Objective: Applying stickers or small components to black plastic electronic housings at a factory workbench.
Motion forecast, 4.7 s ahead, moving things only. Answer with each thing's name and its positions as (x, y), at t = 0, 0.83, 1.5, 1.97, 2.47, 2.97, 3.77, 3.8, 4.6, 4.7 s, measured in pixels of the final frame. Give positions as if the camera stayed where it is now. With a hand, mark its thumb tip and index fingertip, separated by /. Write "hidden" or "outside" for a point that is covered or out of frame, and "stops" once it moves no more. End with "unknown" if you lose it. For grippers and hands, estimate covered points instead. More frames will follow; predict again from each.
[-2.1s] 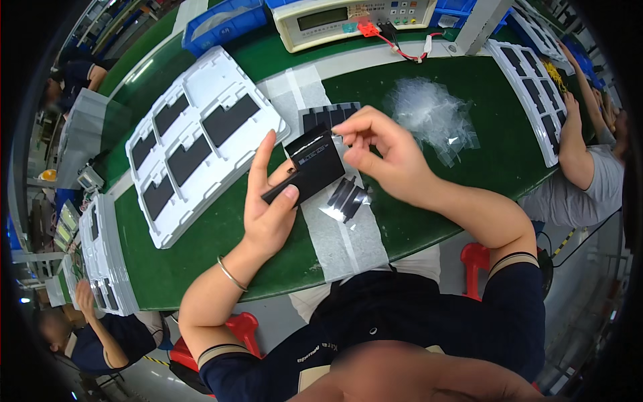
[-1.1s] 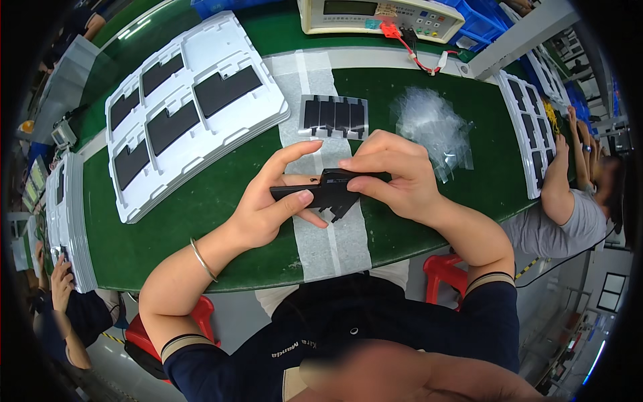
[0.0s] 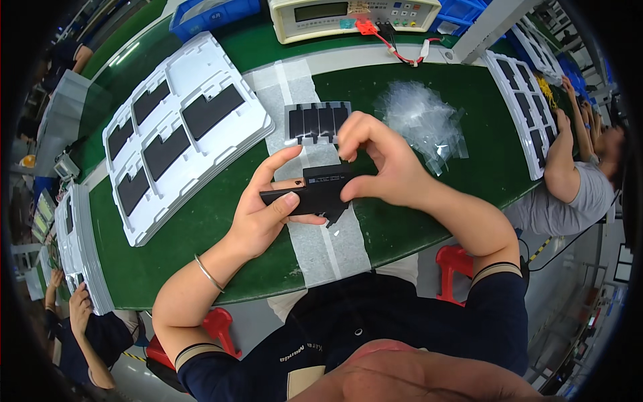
black L-shaped battery: (320, 192) (313, 187) (323, 196) (318, 193) (301, 191) (289, 178) (277, 160) (274, 158) (285, 161) (275, 165)
left hand: (297, 193)/(295, 146) (293, 185)/(291, 148) (305, 195)/(301, 152) (301, 191)/(296, 149) (287, 182)/(273, 146) (272, 171)/(264, 140) (251, 165)/(257, 157) (248, 162)/(258, 156) (266, 166)/(280, 152) (265, 166)/(280, 150)
right hand: (338, 188)/(343, 161) (339, 141)/(334, 159) (328, 175)/(329, 175) (322, 167)/(326, 170) (324, 166)/(328, 164) (321, 158)/(326, 157) (324, 152)/(325, 149) (325, 157)/(325, 153) (341, 220)/(332, 186) (367, 244)/(334, 193)

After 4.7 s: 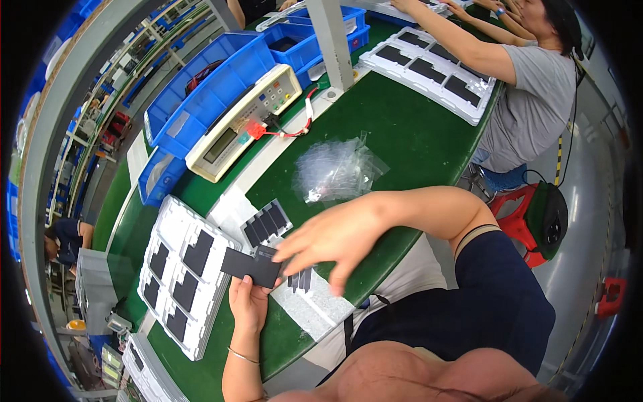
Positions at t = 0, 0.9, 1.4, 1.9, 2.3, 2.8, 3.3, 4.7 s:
black L-shaped battery: (256, 266) (201, 254) (177, 223) stops
small sheet of black stickers: (299, 278) (299, 278) (299, 278) (299, 278) (299, 278) (299, 278) (302, 300) (268, 223)
left hand: (246, 272)/(252, 256) (206, 267)/(208, 270) (192, 235)/(177, 226) (196, 233)/(177, 227) (196, 236)/(177, 226) (199, 234)/(181, 222) (199, 230)/(184, 221) (248, 235)/(236, 211)
right hand: (336, 291)/(294, 269) (357, 321)/(315, 330) (355, 320)/(316, 329) (356, 322)/(319, 330) (355, 325)/(317, 332) (354, 326)/(319, 333) (354, 321)/(311, 317) (294, 235)/(284, 245)

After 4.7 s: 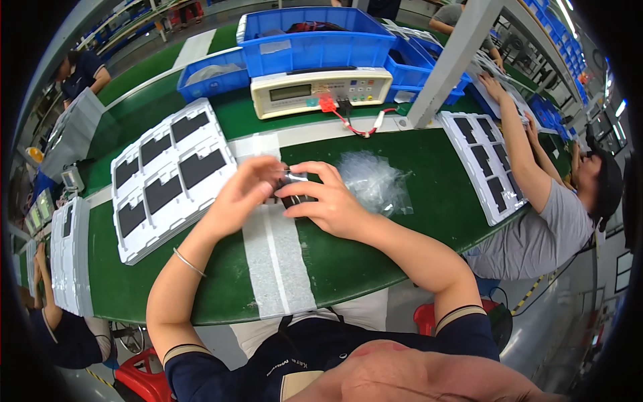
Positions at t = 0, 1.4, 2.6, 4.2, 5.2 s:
small sheet of black stickers: (289, 187) (293, 219) (276, 231) (264, 225) (264, 225)
left hand: (265, 185)/(268, 156) (292, 218)/(294, 178) (267, 228)/(282, 202) (267, 268)/(281, 257) (148, 163)/(144, 142)
right hand: (303, 213)/(291, 216) (296, 211)/(290, 191) (367, 144)/(365, 134) (339, 164)/(336, 158) (317, 196)/(313, 186)

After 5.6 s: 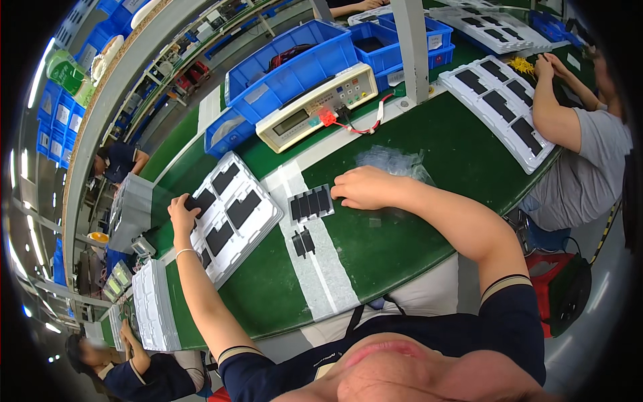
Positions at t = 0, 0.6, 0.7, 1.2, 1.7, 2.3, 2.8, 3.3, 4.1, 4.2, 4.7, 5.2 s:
black L-shaped battery: (201, 202) (300, 235) (296, 237) (306, 253) (296, 262) (303, 269) (304, 271) (301, 274) (285, 237) (284, 238) (284, 239) (292, 231)
left hand: (198, 212)/(187, 195) (302, 225)/(305, 218) (302, 224)/(307, 218) (325, 241)/(325, 252) (329, 246)/(329, 259) (333, 254)/(328, 270) (336, 260)/(324, 275) (337, 261)/(331, 277) (317, 238)/(332, 244) (316, 238)/(332, 243) (317, 236)/(331, 244) (298, 260)/(299, 244)
right hand: (345, 204)/(340, 197) (321, 230)/(320, 216) (321, 229)/(325, 221) (319, 230)/(325, 231) (323, 236)/(332, 236) (323, 242)/(341, 236) (323, 245)/(339, 242) (323, 248)/(341, 245) (332, 233)/(312, 214) (329, 234)/(312, 216) (329, 232)/(310, 207) (342, 231)/(335, 227)

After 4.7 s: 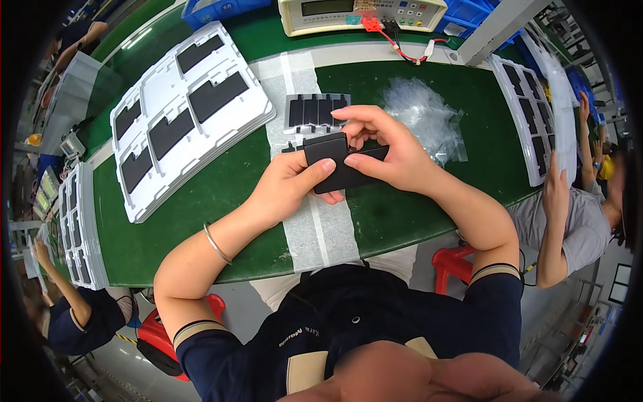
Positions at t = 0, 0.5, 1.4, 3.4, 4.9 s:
black L-shaped battery: (340, 165) (340, 149) (356, 180) (350, 193) (347, 180)
small sheet of black stickers: (293, 149) (301, 161) (307, 185) (307, 188) (300, 166)
left hand: (330, 160)/(341, 174) (285, 184)/(294, 164) (289, 224)/(302, 203) (293, 222)/(304, 210) (298, 215)/(300, 177)
right hand: (350, 160)/(339, 118) (366, 164)/(366, 156) (383, 219)/(343, 166) (382, 232)/(335, 177) (369, 221)/(331, 165)

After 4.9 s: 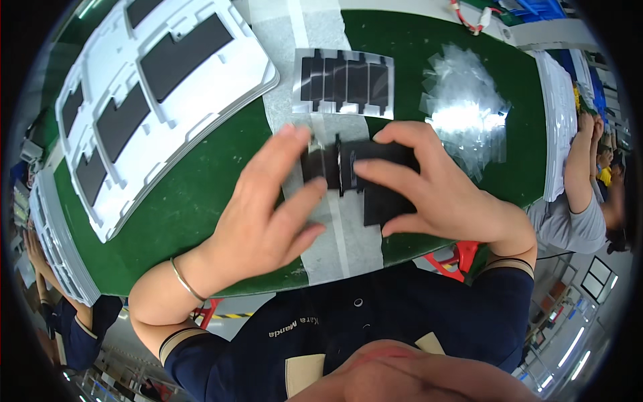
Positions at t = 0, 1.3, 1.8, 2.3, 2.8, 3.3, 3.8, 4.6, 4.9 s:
black L-shaped battery: (380, 179) (311, 163) (330, 188) (334, 195) (312, 189) (323, 176) (317, 188) (329, 192) (314, 180)
small sheet of black stickers: (321, 167) (367, 228) stops
left hand: (312, 219)/(320, 181) (293, 172)/(263, 111) (306, 187)/(314, 171) (309, 189)/(315, 189) (282, 175)/(282, 171) (311, 187)/(297, 162) (308, 203)/(277, 121) (302, 212)/(277, 133) (298, 206)/(269, 125)
right hand: (398, 226)/(365, 164) (371, 165)/(388, 149) (342, 184)/(339, 167) (346, 194)/(354, 175) (323, 200)/(347, 182) (325, 184)/(350, 174) (337, 194)/(358, 169) (372, 168)/(379, 163) (349, 178)/(364, 146)

